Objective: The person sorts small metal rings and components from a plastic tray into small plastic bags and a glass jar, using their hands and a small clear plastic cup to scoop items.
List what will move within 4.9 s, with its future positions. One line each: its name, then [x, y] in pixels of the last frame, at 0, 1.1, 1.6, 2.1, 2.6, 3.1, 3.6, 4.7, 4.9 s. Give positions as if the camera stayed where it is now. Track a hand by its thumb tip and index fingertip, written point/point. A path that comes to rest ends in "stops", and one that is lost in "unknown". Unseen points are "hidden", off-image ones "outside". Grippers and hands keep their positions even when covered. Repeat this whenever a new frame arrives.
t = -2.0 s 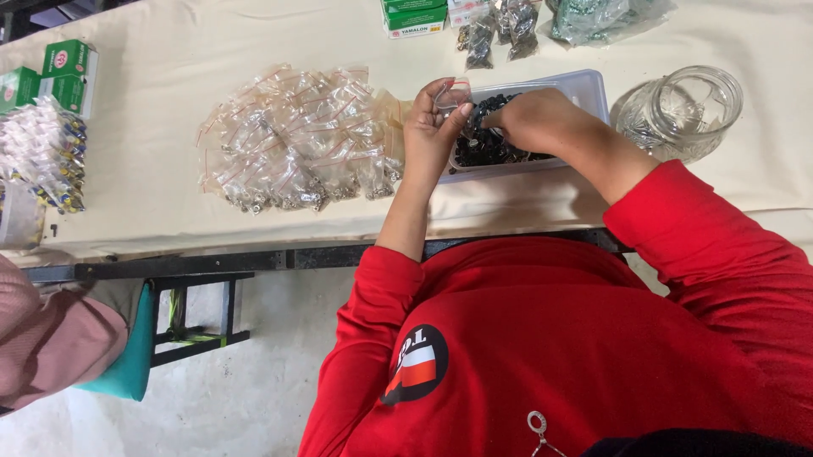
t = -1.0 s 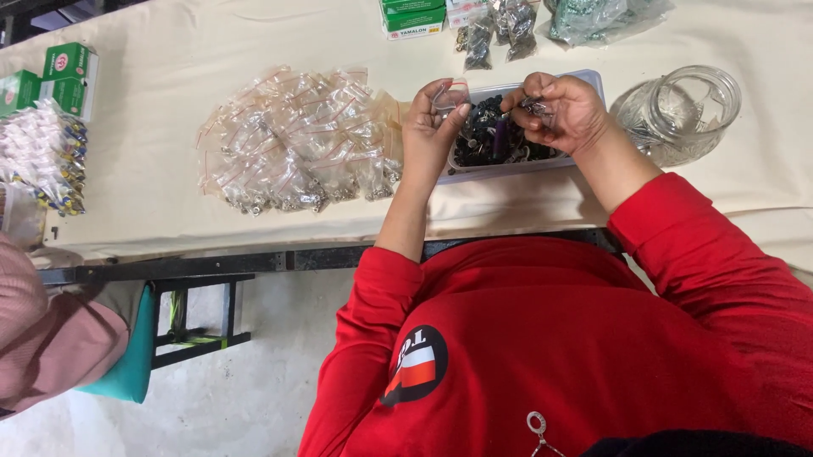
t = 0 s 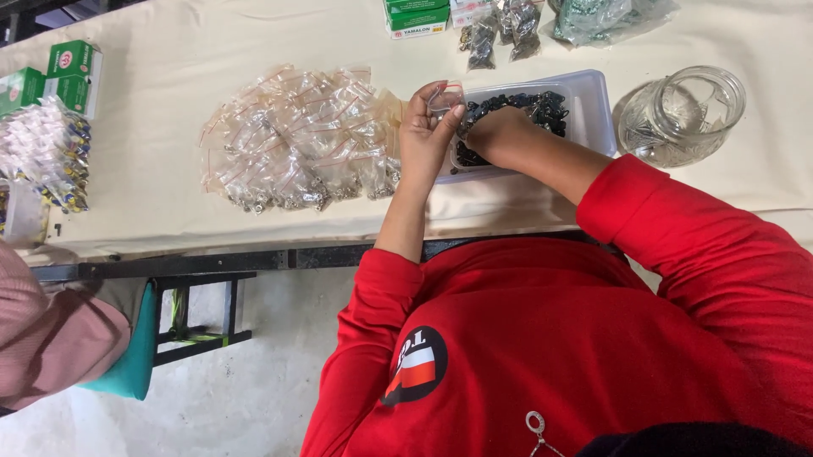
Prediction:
small clear zip bag: [445, 100] [452, 98] [445, 98] [443, 97] [447, 96] [451, 101] [497, 129] stops
handful of small silver metal parts: hidden [553, 101] [505, 122] hidden hidden hidden [535, 107] [544, 101] [553, 107]
left hand: [460, 108]/[444, 86] [466, 107]/[452, 83] [459, 105]/[443, 83] [457, 105]/[440, 82] [461, 104]/[445, 81] [467, 110]/[451, 85] [510, 146]/[499, 119] [517, 147]/[498, 117] [518, 147]/[500, 118]
right hand: [477, 139]/[493, 149] [549, 70]/[550, 87] [492, 135]/[478, 134] [497, 135]/[505, 148] [484, 143]/[507, 153] [500, 134]/[492, 132] [536, 107]/[532, 104] [547, 91]/[530, 82] [548, 87]/[532, 83]

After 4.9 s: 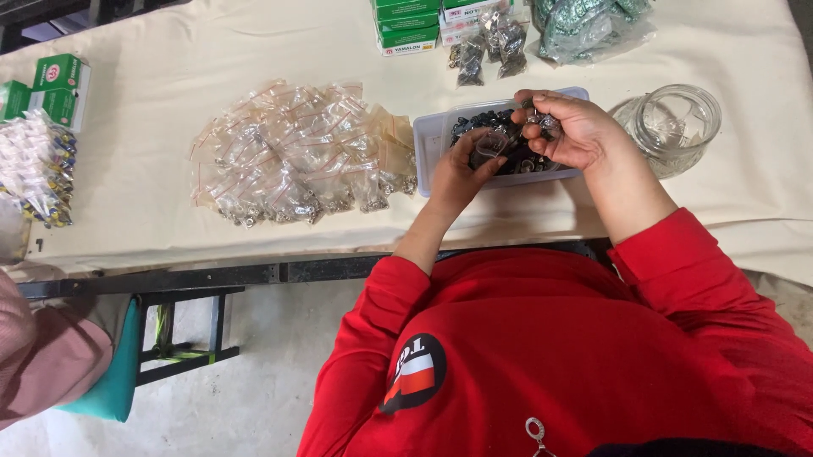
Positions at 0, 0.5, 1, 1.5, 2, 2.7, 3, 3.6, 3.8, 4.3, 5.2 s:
handful of small silver metal parts: [541, 121] [542, 116] [543, 111] [522, 121] [527, 110] hidden hidden [514, 130] [531, 103] [528, 124] [525, 122]
right hand: [536, 102]/[520, 98] [495, 136]/[490, 131] [544, 97]/[528, 90] [511, 100]/[505, 101] [519, 88]/[509, 91] [495, 136]/[478, 125] [495, 141]/[480, 124] [498, 121]/[483, 111] [532, 88]/[527, 81] [511, 100]/[495, 88] [505, 101]/[496, 94]

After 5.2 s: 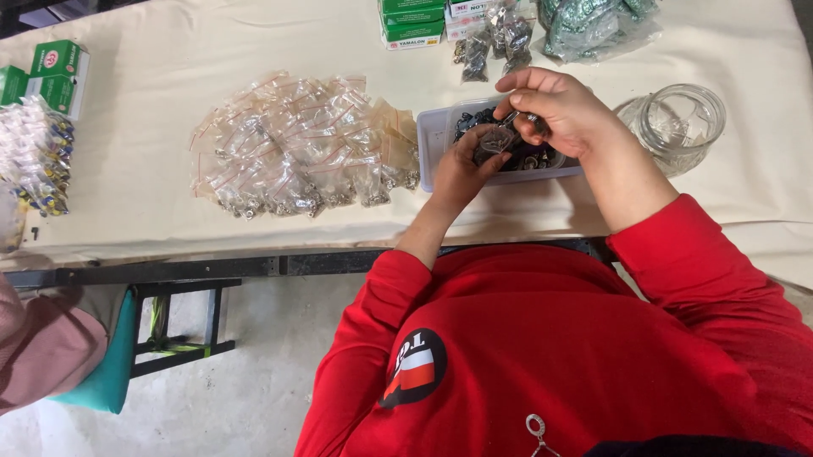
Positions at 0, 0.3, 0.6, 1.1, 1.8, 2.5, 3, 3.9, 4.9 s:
small clear zip bag: [494, 142] [491, 145] [494, 141] [493, 143] [493, 144] [493, 142] [441, 107] [480, 128] [480, 131]
handful of small silver metal parts: [530, 121] [532, 109] [535, 97] [512, 115] [540, 100] hidden hidden hidden hidden
left hand: [507, 158]/[494, 129] [504, 159]/[490, 131] [507, 158]/[494, 131] [507, 158]/[493, 130] [508, 158]/[492, 130] [507, 156]/[491, 130] [461, 115]/[441, 87] [492, 141]/[484, 117] [493, 143]/[481, 119]
right hand: [510, 99]/[501, 91] [490, 120]/[478, 117] [537, 82]/[533, 68] [508, 102]/[505, 100] [545, 106]/[537, 70] [511, 119]/[499, 119] [516, 145]/[508, 131] [556, 108]/[549, 108] [528, 133]/[519, 131]

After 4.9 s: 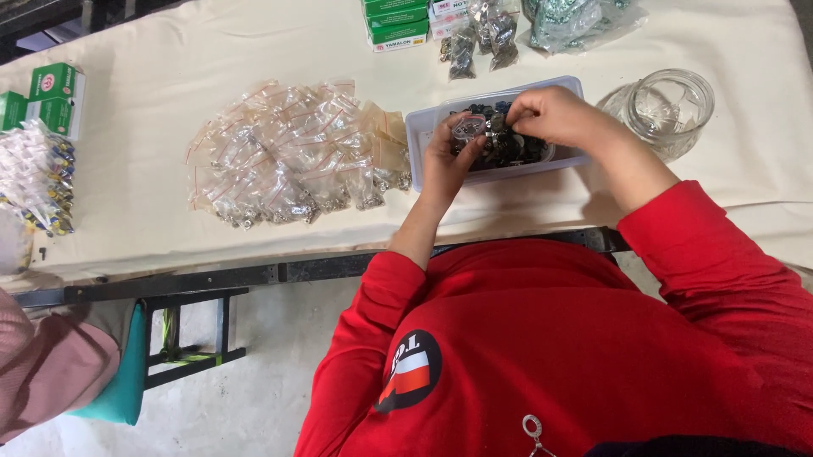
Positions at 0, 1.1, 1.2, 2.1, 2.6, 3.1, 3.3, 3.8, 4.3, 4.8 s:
right hand: [515, 127]/[507, 126] [555, 118]/[548, 120] [552, 113]/[540, 117] [525, 97]/[512, 96] [524, 143]/[523, 152] [489, 116]/[494, 117] [500, 106]/[498, 109] [550, 42]/[549, 56] [536, 119]/[525, 118] [529, 120]/[523, 126]

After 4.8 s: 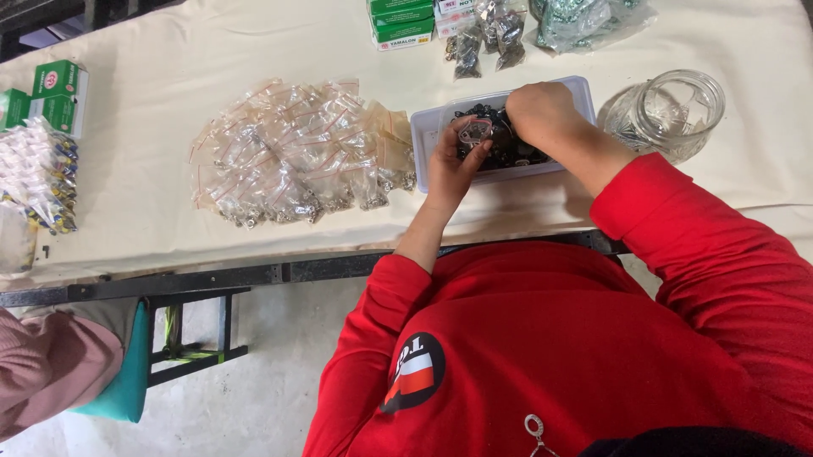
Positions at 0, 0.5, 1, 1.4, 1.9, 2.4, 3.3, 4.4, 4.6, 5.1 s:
handful of small dark metal parts: hidden hidden [553, 96] [553, 94] [554, 91] [534, 100] [506, 113] hidden hidden hidden
right hand: [535, 120]/[530, 126] [514, 112]/[515, 112] [524, 77]/[522, 89] [536, 131]/[528, 129] [555, 86]/[543, 82] [533, 115]/[531, 116] [516, 105]/[514, 108] [531, 110]/[517, 112] [562, 111]/[544, 116] [518, 133]/[516, 132]

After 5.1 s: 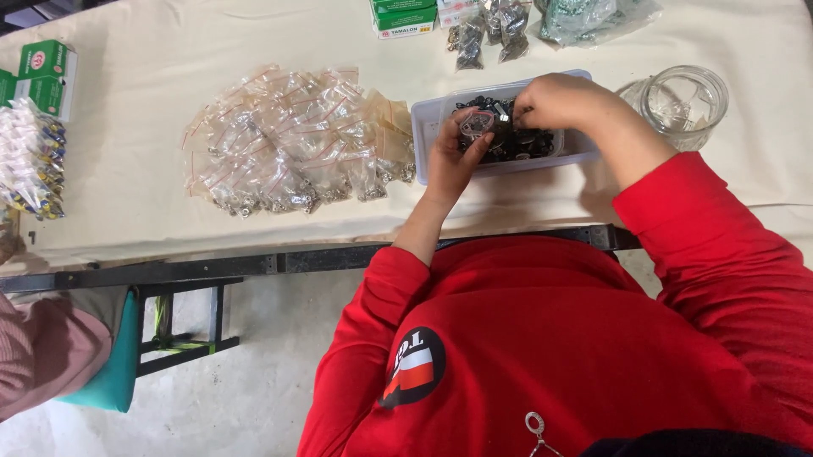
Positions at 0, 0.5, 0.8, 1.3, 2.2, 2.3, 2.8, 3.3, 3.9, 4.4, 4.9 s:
right hand: [520, 126]/[518, 126] [536, 90]/[533, 90] [522, 111]/[512, 104] [524, 109]/[514, 105] [539, 103]/[532, 104] [569, 103]/[550, 109] [546, 89]/[533, 99] [533, 122]/[536, 125] [543, 113]/[537, 115] [545, 106]/[540, 115] [525, 86]/[527, 89]

